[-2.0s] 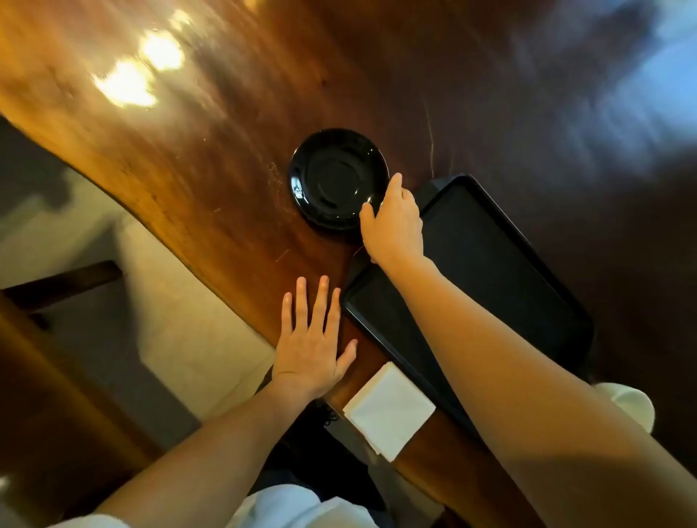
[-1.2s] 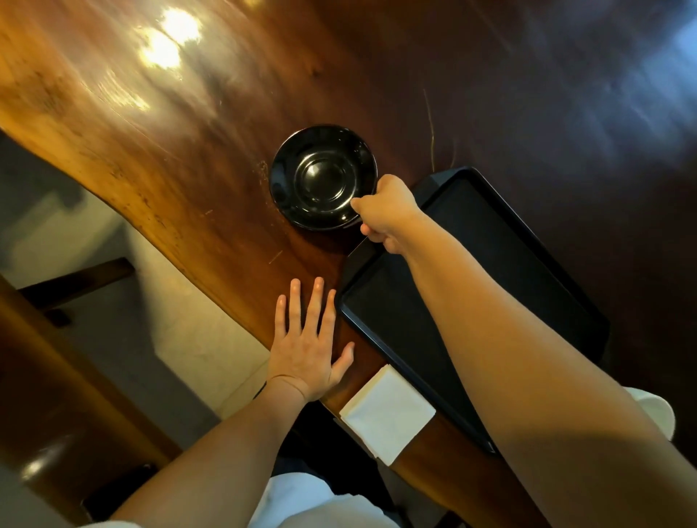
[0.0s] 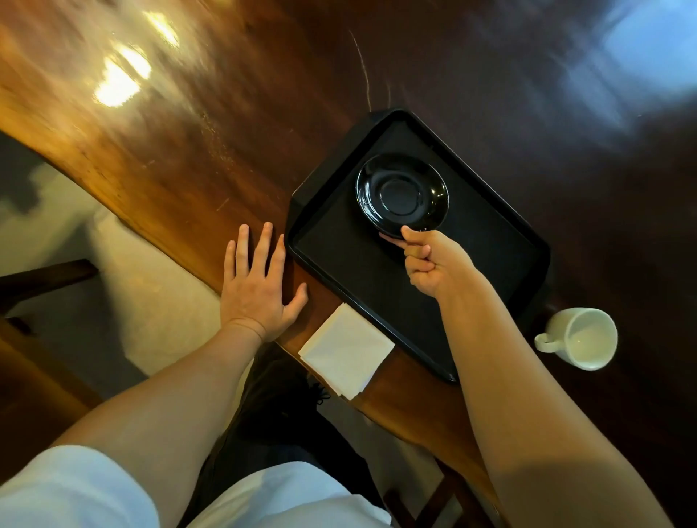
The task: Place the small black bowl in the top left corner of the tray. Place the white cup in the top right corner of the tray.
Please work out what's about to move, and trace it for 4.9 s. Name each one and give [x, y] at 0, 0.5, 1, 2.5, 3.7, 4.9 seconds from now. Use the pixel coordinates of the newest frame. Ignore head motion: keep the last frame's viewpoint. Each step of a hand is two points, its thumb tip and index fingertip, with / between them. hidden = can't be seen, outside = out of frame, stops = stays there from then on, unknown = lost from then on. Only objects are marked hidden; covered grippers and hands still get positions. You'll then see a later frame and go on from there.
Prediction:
white cup: [583, 337] [583, 337] [583, 337] [585, 337] [588, 303] [519, 262]
left hand: [307, 278]/[279, 236] [304, 278]/[278, 237] [306, 279]/[280, 240] [309, 295]/[278, 255] stops
right hand: [400, 235]/[397, 230] [399, 227]/[394, 229] [417, 236]/[406, 240] [551, 341]/[532, 340] [553, 329]/[534, 320] [495, 291]/[476, 289]

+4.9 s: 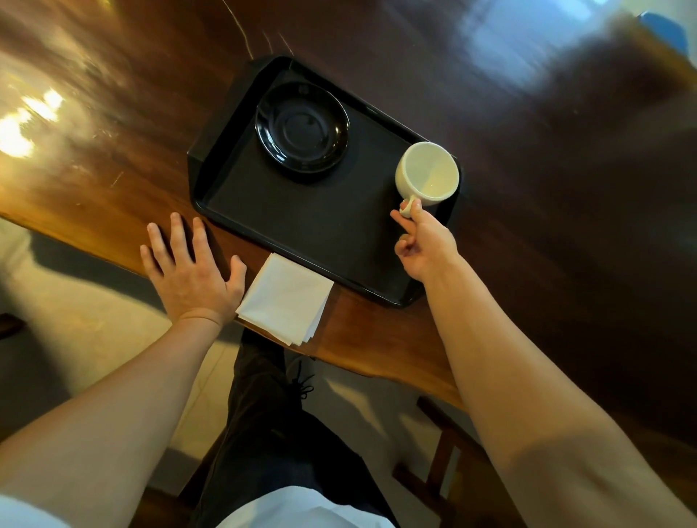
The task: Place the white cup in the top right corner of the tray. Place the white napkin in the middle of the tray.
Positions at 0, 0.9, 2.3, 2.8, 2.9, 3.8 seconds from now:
folded white napkin: [285, 299] [285, 299] [305, 274] [330, 226] [330, 234] [332, 233]
left hand: [233, 254]/[190, 222] [233, 255]/[191, 220] [234, 256]/[192, 222] [234, 256]/[192, 222] [233, 257]/[191, 222] [268, 271]/[204, 239]
right hand: [412, 205]/[397, 210] [371, 287]/[363, 291] [331, 275]/[334, 252] [356, 229]/[357, 203] [358, 237]/[356, 210] [398, 231]/[415, 214]

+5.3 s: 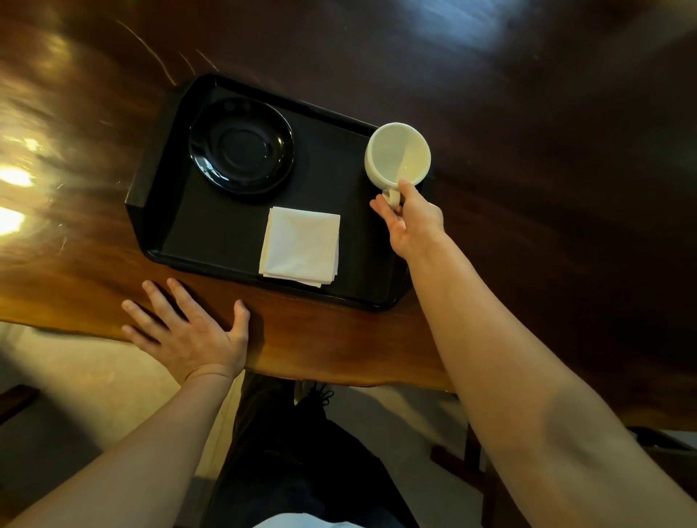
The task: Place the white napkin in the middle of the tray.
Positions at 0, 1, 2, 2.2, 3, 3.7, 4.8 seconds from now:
small black bowl: [242, 146] [240, 144] [236, 124] stops
folded white napkin: [301, 246] [301, 246] [301, 246] [301, 246] [301, 246] [298, 233] [299, 227]
right hand: [393, 183]/[393, 194] [264, 180]/[270, 185] [368, 212]/[363, 223] [387, 209]/[397, 211] [349, 229]/[359, 222] [315, 217]/[319, 212] [332, 238]/[337, 192]

